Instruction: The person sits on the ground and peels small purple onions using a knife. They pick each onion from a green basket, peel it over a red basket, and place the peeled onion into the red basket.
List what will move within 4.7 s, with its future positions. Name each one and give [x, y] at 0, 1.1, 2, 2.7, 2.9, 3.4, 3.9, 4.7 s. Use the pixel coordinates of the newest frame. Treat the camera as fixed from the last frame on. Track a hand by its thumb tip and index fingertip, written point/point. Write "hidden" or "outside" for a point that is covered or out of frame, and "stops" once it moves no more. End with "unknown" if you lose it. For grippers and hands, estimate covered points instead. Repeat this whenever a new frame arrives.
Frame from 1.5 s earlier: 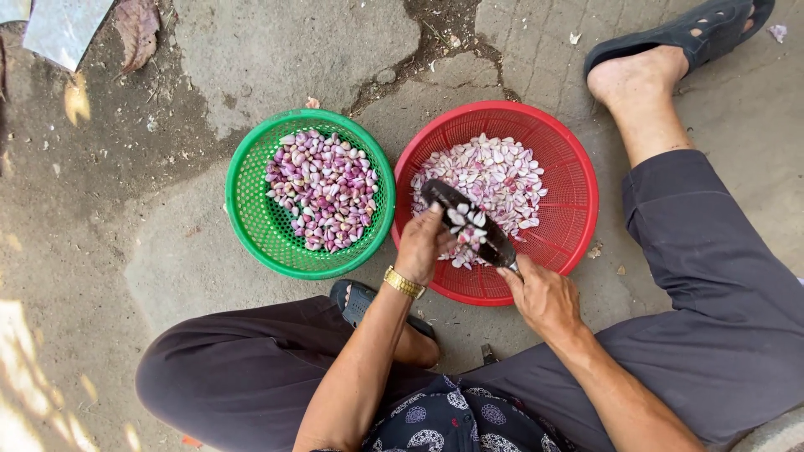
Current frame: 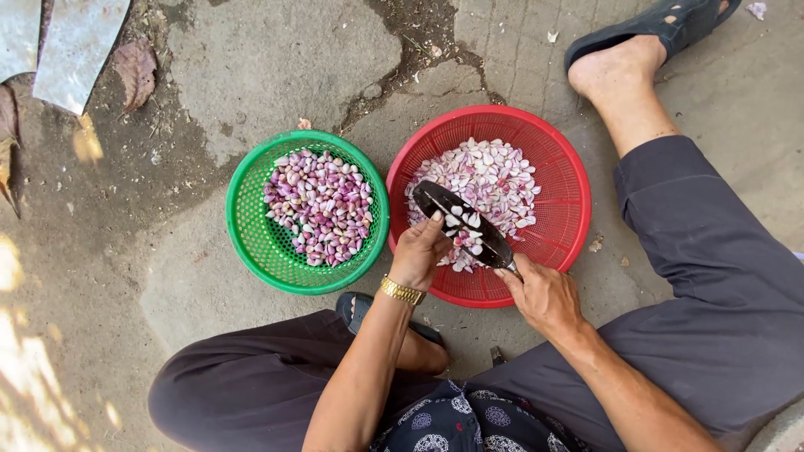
dark-bladed knife: [470, 229] [480, 214] [475, 214] [474, 216] [464, 237] [464, 237] [468, 230] [477, 217]
small purple onion: hidden hidden [407, 204] [437, 221] [432, 222] [436, 224] [439, 227] hidden
left hand: [439, 215]/[439, 233] [344, 236]/[338, 235] [398, 200]/[409, 200] [438, 219]/[456, 224] [432, 214]/[441, 213] [436, 216]/[446, 214] [439, 219]/[447, 222] [355, 232]/[346, 233]

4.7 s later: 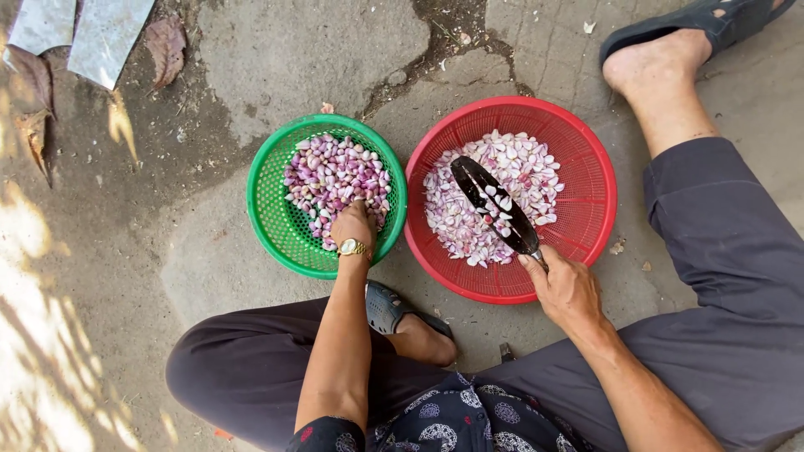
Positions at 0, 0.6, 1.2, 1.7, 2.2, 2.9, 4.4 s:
dark-bladed knife: [499, 208] [488, 217] [485, 227] [496, 207] [497, 211] [488, 222] [481, 222]
small purple onion: hidden [428, 189] [447, 222] [464, 214] [469, 216] [460, 219] hidden
left hand: [372, 217]/[363, 219] [428, 187]/[429, 189] [440, 200]/[459, 209] [463, 209]/[478, 218] [471, 210]/[482, 219] [452, 205]/[463, 214] [405, 183]/[433, 188]

